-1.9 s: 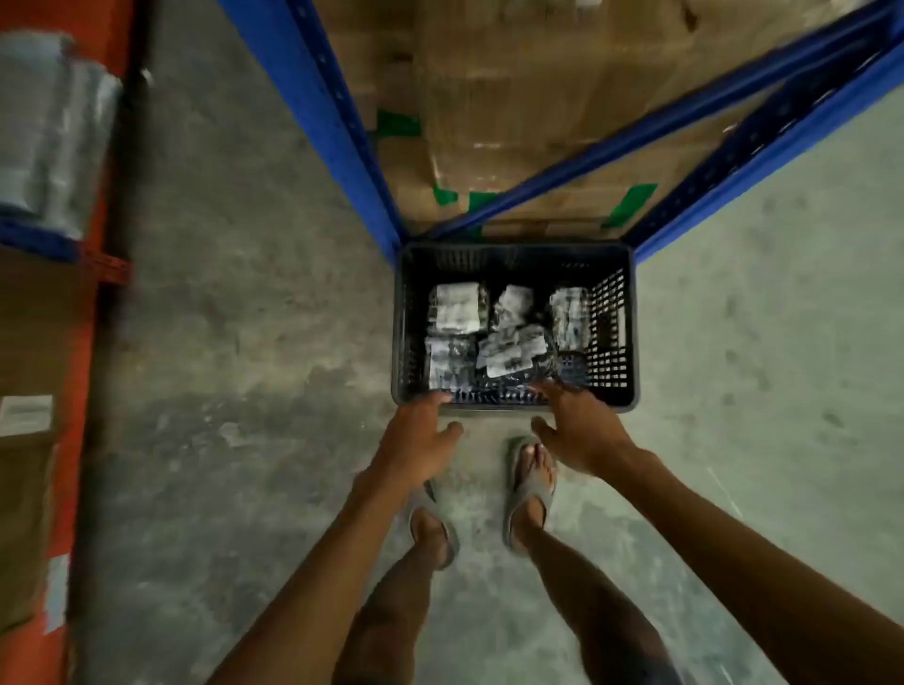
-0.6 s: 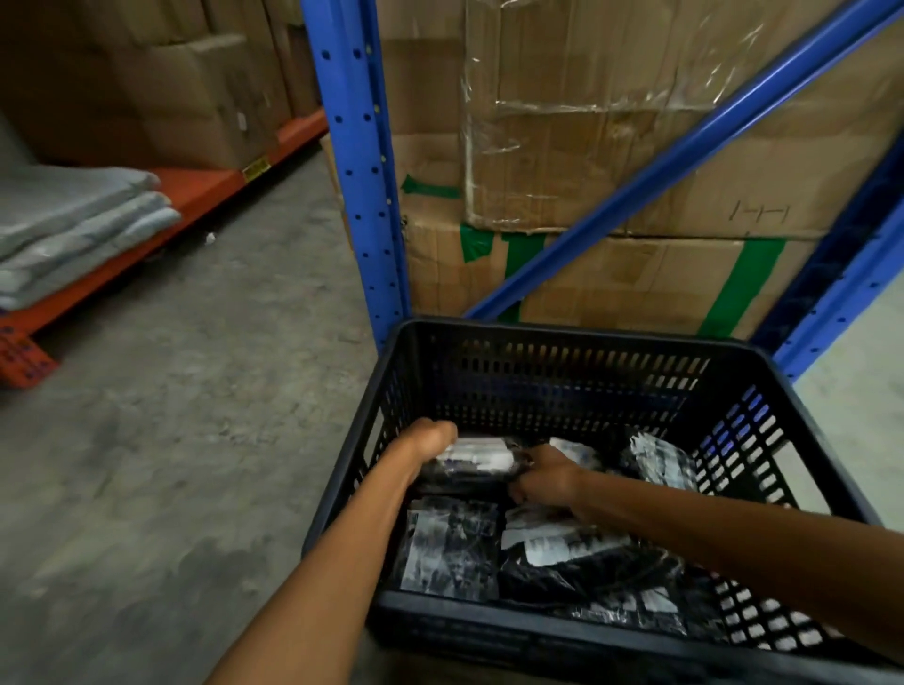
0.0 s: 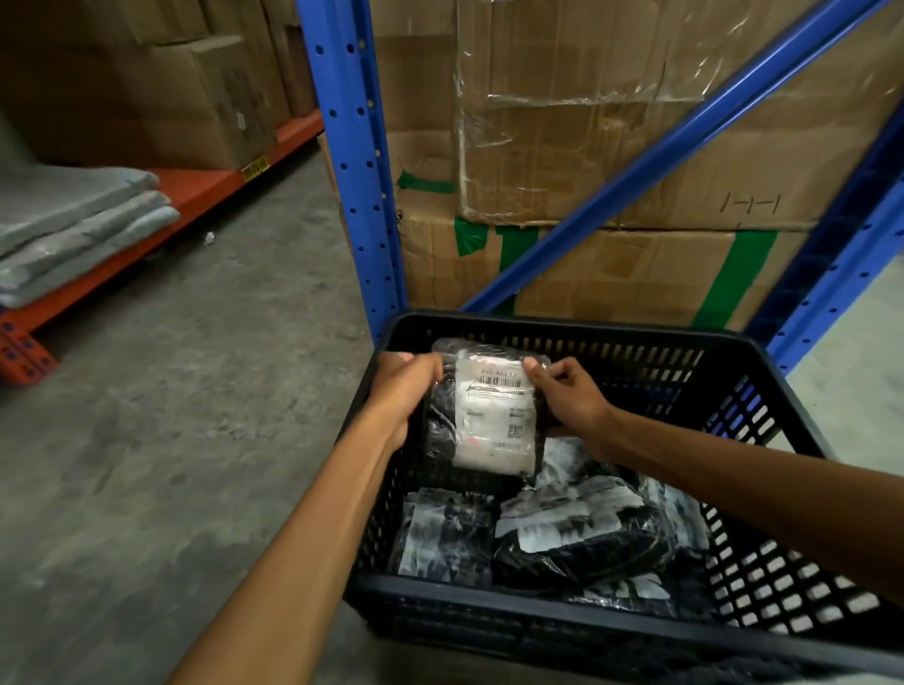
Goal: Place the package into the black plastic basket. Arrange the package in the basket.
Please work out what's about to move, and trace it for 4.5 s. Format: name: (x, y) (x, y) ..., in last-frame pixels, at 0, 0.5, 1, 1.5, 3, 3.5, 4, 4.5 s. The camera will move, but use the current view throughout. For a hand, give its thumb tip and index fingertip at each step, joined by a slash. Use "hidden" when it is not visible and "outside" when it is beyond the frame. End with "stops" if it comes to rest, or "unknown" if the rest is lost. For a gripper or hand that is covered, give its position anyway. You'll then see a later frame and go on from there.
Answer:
small black wrapped package with white label: (484, 412) (463, 440) (461, 447) (464, 449) (466, 462) (466, 462) (466, 462) hidden
black wrapped package with large pale label: (579, 530) (579, 530) (579, 530) (579, 530) (577, 498) (539, 396) (498, 388) (502, 469)
left hand: (442, 372)/(439, 370) (434, 436)/(436, 418) (437, 445)/(441, 418) (424, 437)/(433, 422) (487, 517)/(503, 495) (467, 354)/(479, 372) (429, 346)/(452, 385) (473, 376)/(462, 419)
right hand: (527, 359)/(545, 382) (478, 437)/(486, 435) (474, 438)/(492, 447) (500, 419)/(500, 410) (664, 542)/(617, 496) (613, 400)/(598, 404) (569, 328)/(528, 372) (516, 447)/(510, 415)

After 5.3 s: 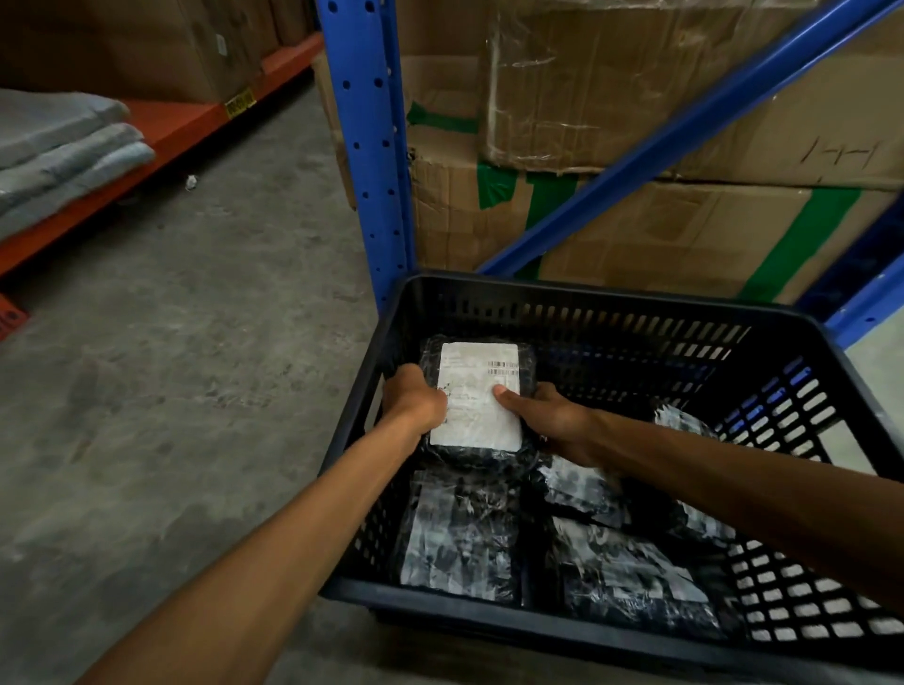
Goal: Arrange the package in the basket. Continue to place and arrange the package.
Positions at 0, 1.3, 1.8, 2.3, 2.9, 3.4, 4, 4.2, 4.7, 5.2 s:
black wrapped package with large pale label: (477, 398) (486, 491) stops
black wrapped package with barcode and QR label: (460, 534) (463, 539) (458, 544) (454, 550) (522, 463) (502, 372) (485, 424) (490, 423) (477, 404) (475, 408)
left hand: (431, 395)/(431, 396) (414, 495)/(409, 484) unknown
right hand: (496, 392)/(488, 398) (510, 512)/(503, 517) unknown

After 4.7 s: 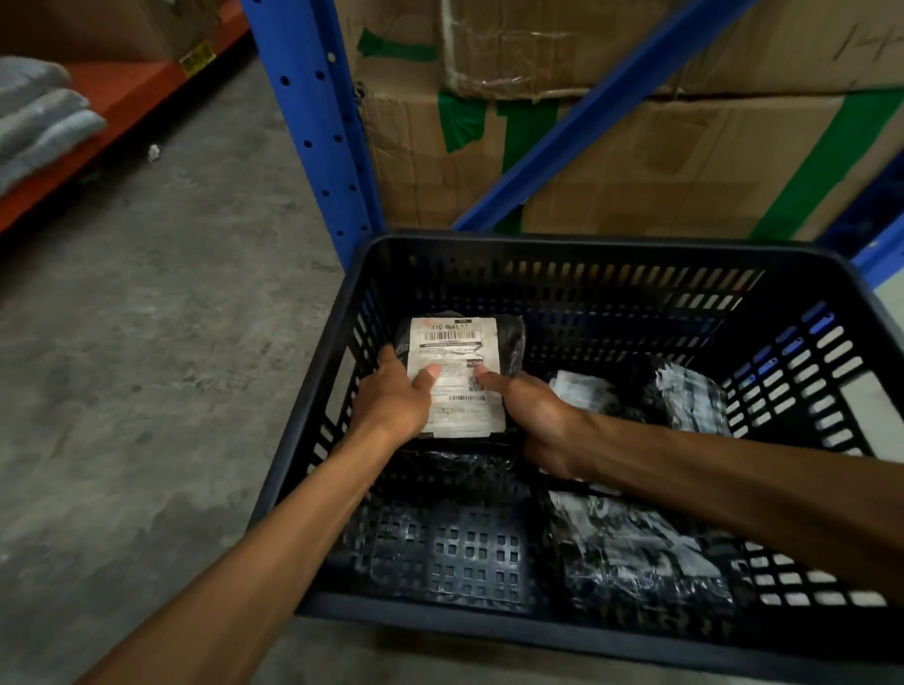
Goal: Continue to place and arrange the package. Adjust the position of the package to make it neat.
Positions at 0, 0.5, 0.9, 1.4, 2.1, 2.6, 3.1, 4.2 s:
black wrapped package with barcode and QR label: (586, 394) (586, 394) (586, 394) (588, 431) (618, 427) (651, 358) (655, 291) (653, 420)
left hand: (433, 359)/(399, 349) (547, 339)/(547, 347) (568, 364)/(560, 364) (562, 384)/(552, 382) (609, 399)/(542, 338) (612, 293)/(565, 299) (515, 249)/(551, 282) (594, 414)/(589, 400)
right hand: (475, 371)/(459, 374) (605, 341)/(586, 348) (610, 348)/(603, 361) (591, 375)/(584, 376) (632, 398)/(600, 343) (638, 312)/(634, 261) (680, 336)/(691, 215) (664, 362)/(674, 351)

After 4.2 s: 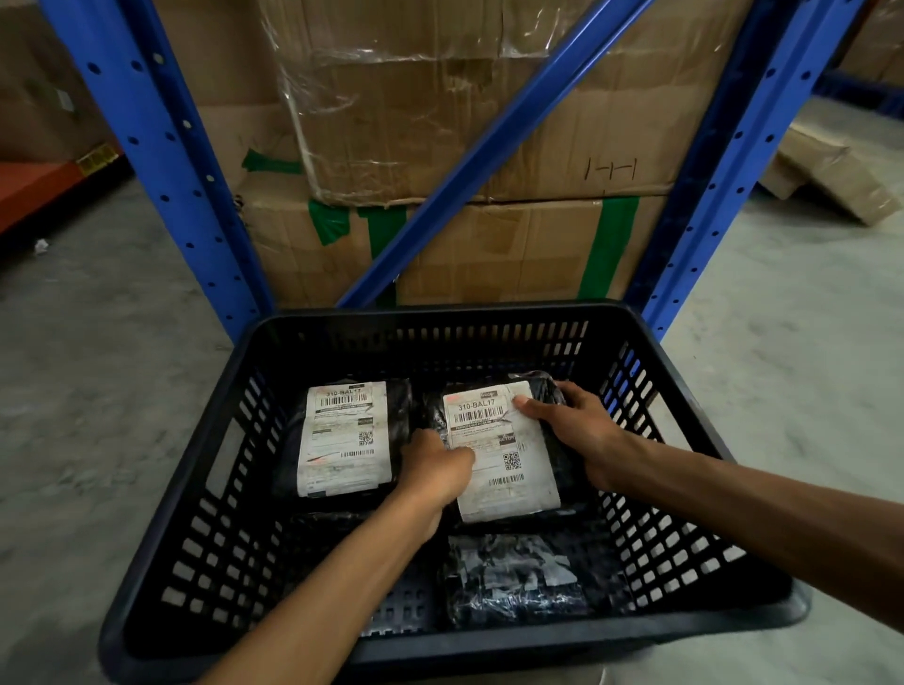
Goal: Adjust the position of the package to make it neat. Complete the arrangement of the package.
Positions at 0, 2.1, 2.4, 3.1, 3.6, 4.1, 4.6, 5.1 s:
black wrapped package with barcode and QR label: (501, 451) (495, 486) stops
black wrapped package with peeling white label: hidden (541, 460) (552, 448) (546, 379) (496, 370) (513, 443) (505, 450) (500, 460)
left hand: (465, 454)/(463, 443) (538, 421)/(533, 420) (540, 414)/(534, 419) (552, 338)/(534, 346) (428, 339)/(452, 335) (486, 399)/(475, 399) (465, 415)/(449, 421) (463, 450)/(439, 396)

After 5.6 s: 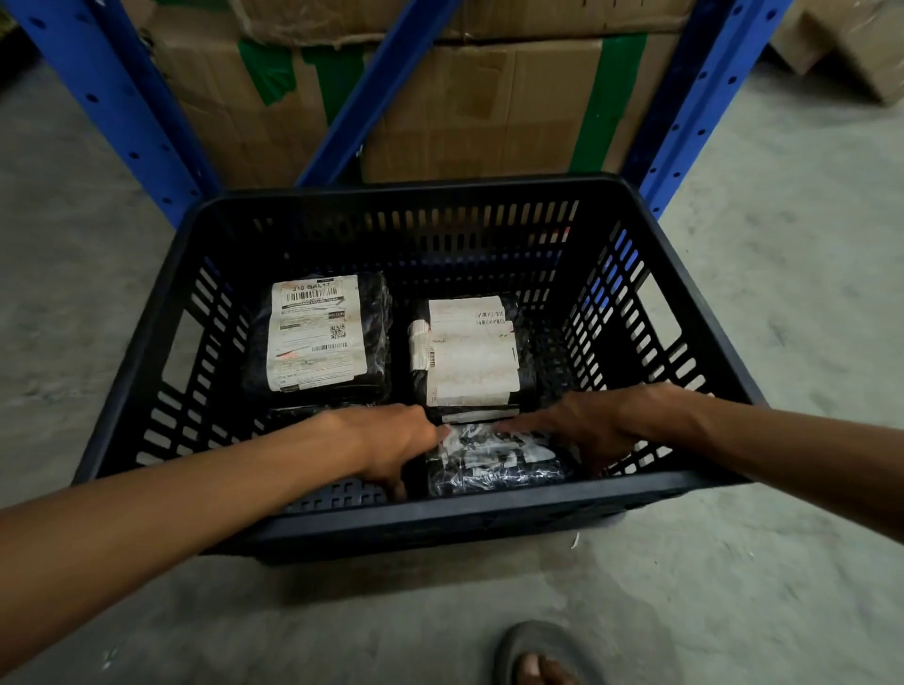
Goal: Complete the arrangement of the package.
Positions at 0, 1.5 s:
black wrapped package with smudged label: (494, 458) (483, 287)
left hand: (400, 487)/(443, 428) (428, 257)/(422, 273)
right hand: (591, 474)/(498, 426) (528, 264)/(545, 235)

